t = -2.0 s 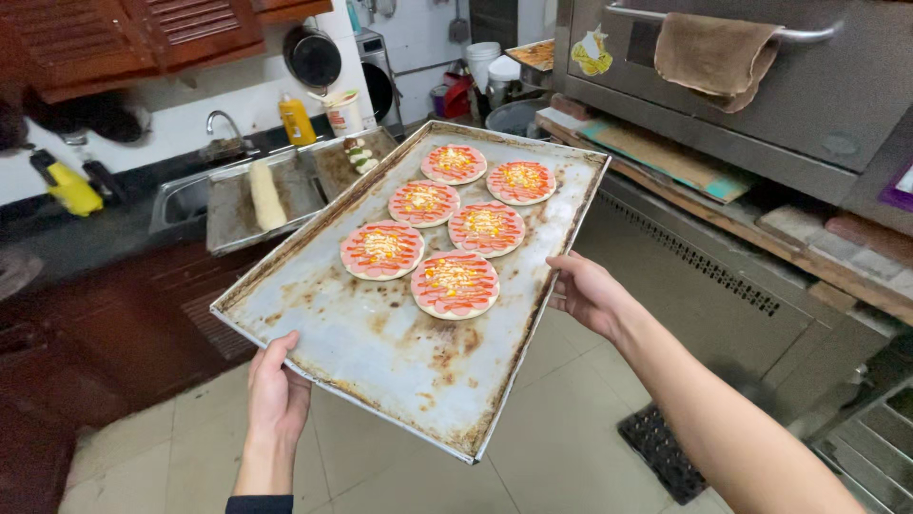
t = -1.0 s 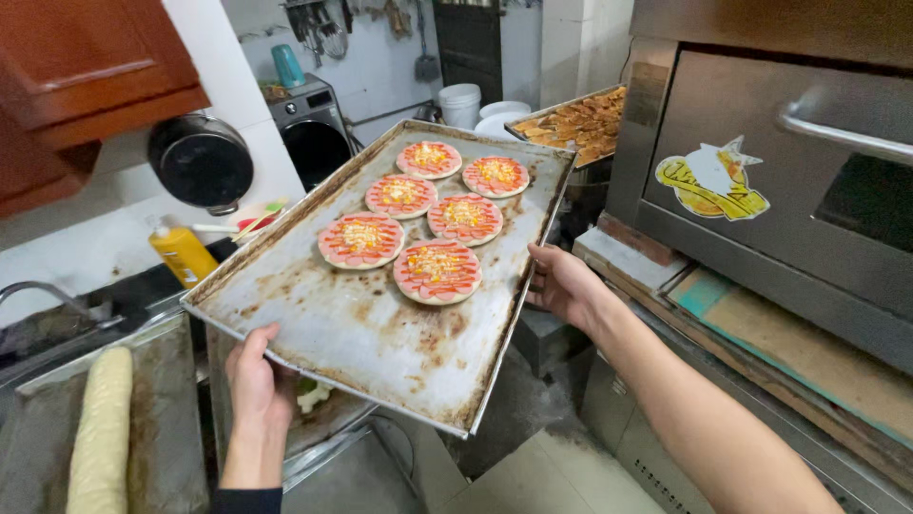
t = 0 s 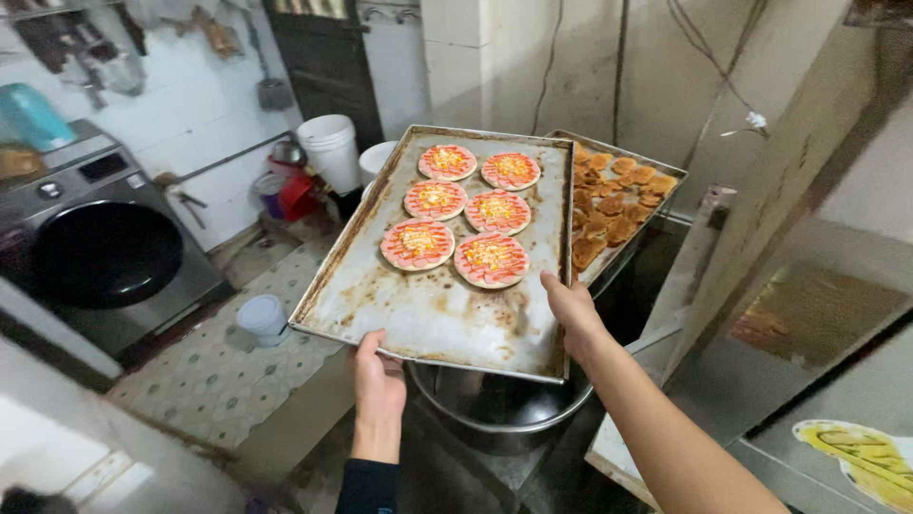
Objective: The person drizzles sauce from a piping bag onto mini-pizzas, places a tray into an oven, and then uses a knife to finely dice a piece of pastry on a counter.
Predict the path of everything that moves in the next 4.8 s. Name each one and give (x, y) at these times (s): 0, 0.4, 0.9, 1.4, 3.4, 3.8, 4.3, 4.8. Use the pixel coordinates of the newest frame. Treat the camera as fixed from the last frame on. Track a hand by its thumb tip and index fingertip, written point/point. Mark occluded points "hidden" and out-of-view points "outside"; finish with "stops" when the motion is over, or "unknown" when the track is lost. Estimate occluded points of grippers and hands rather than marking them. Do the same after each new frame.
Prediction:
metal baking tray with six mini-pizzas: (456, 243) (505, 188) (517, 182) (496, 216) hidden (777, 300) stops
left hand: (381, 332)/(375, 317) (445, 260)/(437, 247) (460, 250)/(455, 241) (421, 287)/(435, 288) outside outside outside outside
right hand: (548, 272)/(549, 279) (583, 232)/(616, 239) (598, 228)/(626, 229) (546, 278)/(561, 262) unknown

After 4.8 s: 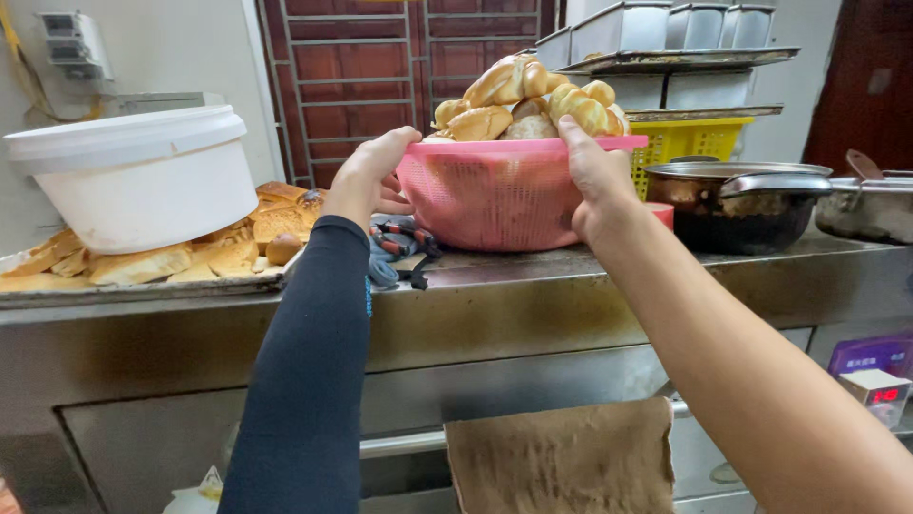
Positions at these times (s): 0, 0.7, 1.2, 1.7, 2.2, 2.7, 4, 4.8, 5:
pink basket of bread and pastries: (506, 174) (488, 174) (468, 205) (526, 315) outside hidden hidden hidden hidden
left hand: (415, 134)/(406, 155) (388, 134)/(387, 155) (353, 148)/(346, 171) (408, 270)/(407, 281) outside unknown
right hand: (568, 118)/(577, 132) (552, 114)/(551, 126) (556, 144)/(545, 157) (670, 286)/(672, 250) outside unknown

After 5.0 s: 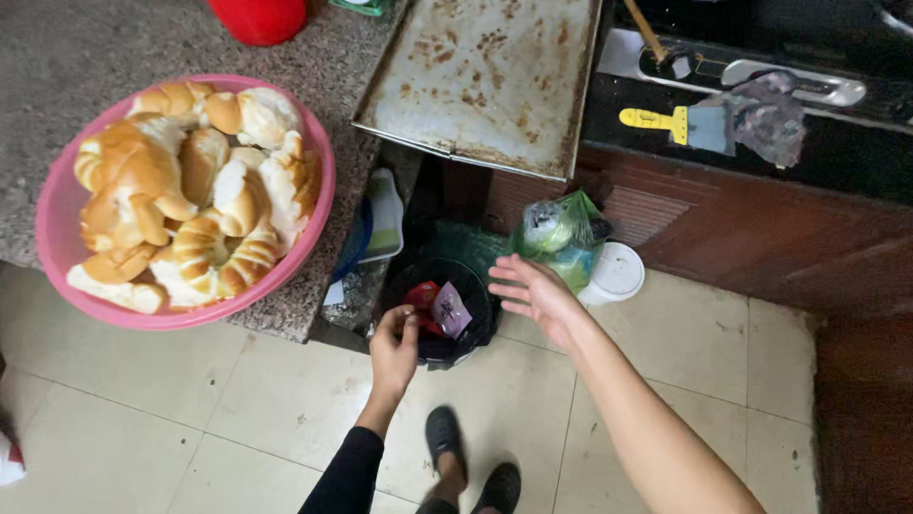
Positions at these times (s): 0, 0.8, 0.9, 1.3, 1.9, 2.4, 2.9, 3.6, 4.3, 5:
white and green plastic tray with fruit print: (381, 217) (381, 217) (381, 217) (423, 241) (443, 242) (492, 261) (521, 300) (317, 412) outside outside
stack of blue and green plastic colanders: (354, 237) (354, 237) (354, 237) (370, 241) (369, 241) (339, 253) (350, 268) hidden hidden hidden
left hand: (411, 316)/(412, 310) (395, 279)/(401, 282) (405, 283)/(408, 286) (412, 289)/(410, 287) (354, 296)/(353, 286) (347, 303)/(346, 296) (423, 323)/(413, 325) outside outside outside
right hand: (516, 259)/(499, 264) (466, 258)/(460, 260) (453, 260)/(451, 257) (438, 272)/(435, 265) (464, 274)/(462, 265) (537, 293)/(535, 284) (591, 339)/(580, 327) (451, 410)/(437, 398) outside outside

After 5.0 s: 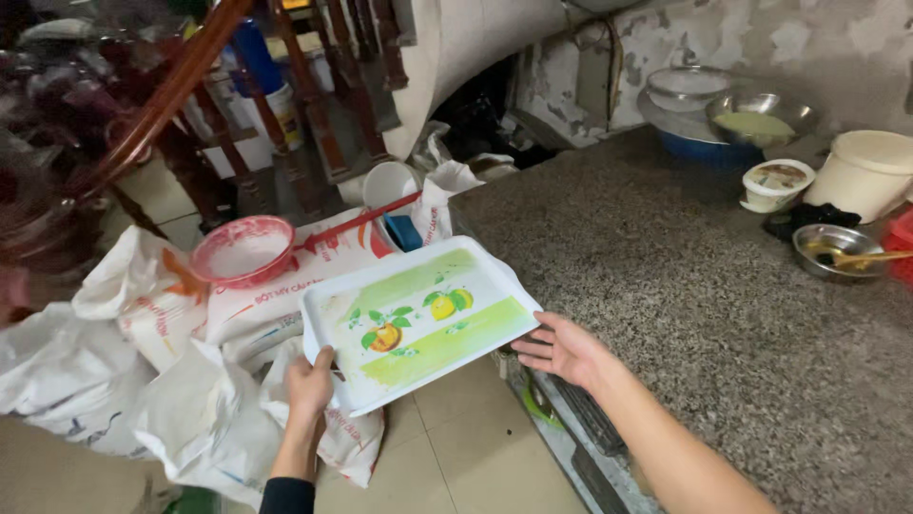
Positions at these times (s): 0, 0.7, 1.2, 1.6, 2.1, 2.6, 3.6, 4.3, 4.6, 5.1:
white and green plastic tray with fruit print: (419, 321) (494, 216) (515, 206) stops
left hand: (329, 350)/(332, 362) (452, 216)/(451, 219) (477, 217)/(475, 222) (476, 225)/(479, 234) (440, 250)/(441, 252) (484, 301)/(484, 295) (479, 297)/(474, 300) (471, 310)/(471, 312) (488, 327)/(497, 322) (487, 324)/(486, 324)
right hand: (538, 308)/(529, 310) (563, 203)/(557, 208) (570, 195)/(571, 205) (559, 255)/(573, 248) (543, 262)/(566, 249) (538, 260)/(556, 251) (533, 257)/(546, 248) stops

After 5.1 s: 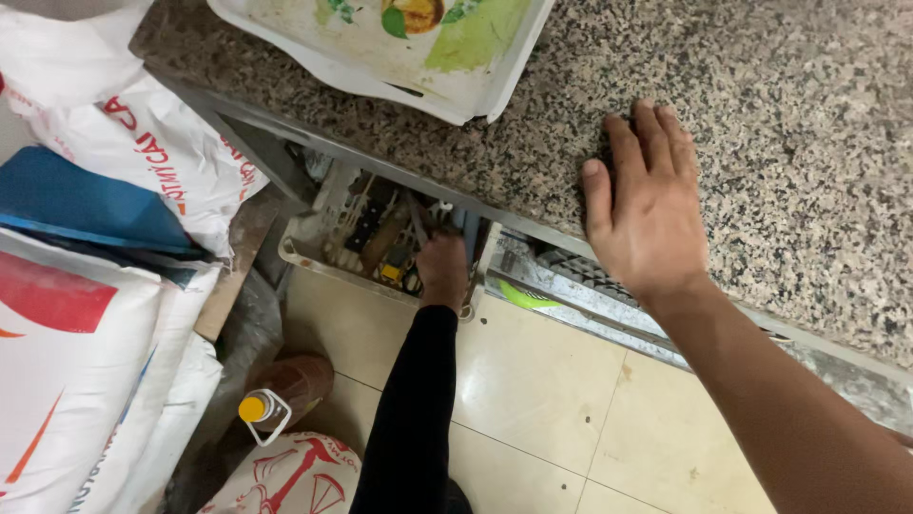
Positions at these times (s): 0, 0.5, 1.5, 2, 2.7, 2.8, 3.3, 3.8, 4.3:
long knife with wooden handle: (419, 224) (434, 221) (324, 423) outside outside hidden hidden hidden outside
left hand: (459, 257)/(454, 256) (459, 263)/(446, 266) outside outside outside outside outside outside outside
right hand: (598, 164)/(617, 118) (595, 169)/(611, 123) (583, 325)/(617, 258) outside outside unknown

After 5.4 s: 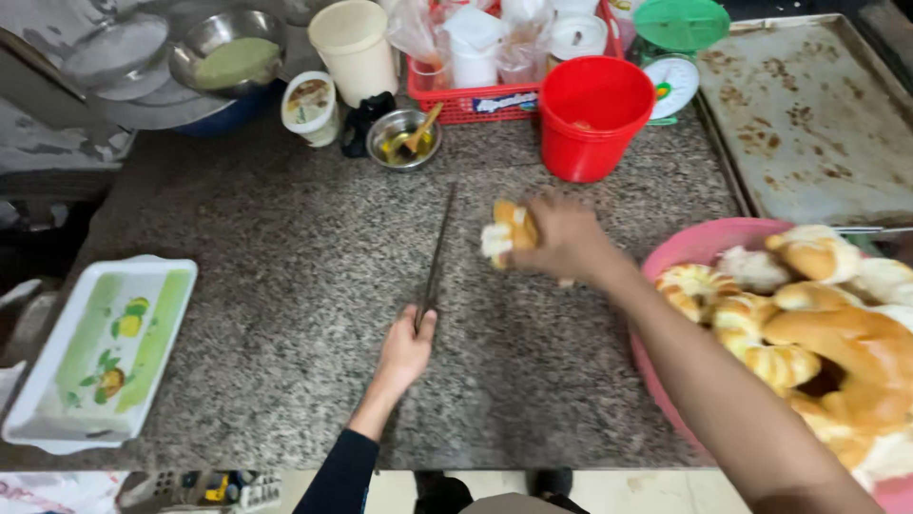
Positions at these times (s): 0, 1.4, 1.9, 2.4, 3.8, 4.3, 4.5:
long knife with wooden handle: (435, 257) (450, 294) (457, 291) (452, 297) (432, 329) (416, 347) (412, 329)
golden piece of pastry with white end: (519, 234) (498, 303) stops
left hand: (433, 309)/(425, 313) (424, 340)/(424, 331) (429, 335)/(429, 323) (427, 340)/(426, 326) (408, 371)/(405, 367) (384, 398)/(380, 394) (388, 371)/(387, 366)
right hand: (508, 264)/(521, 207) (461, 311)/(488, 276) stops

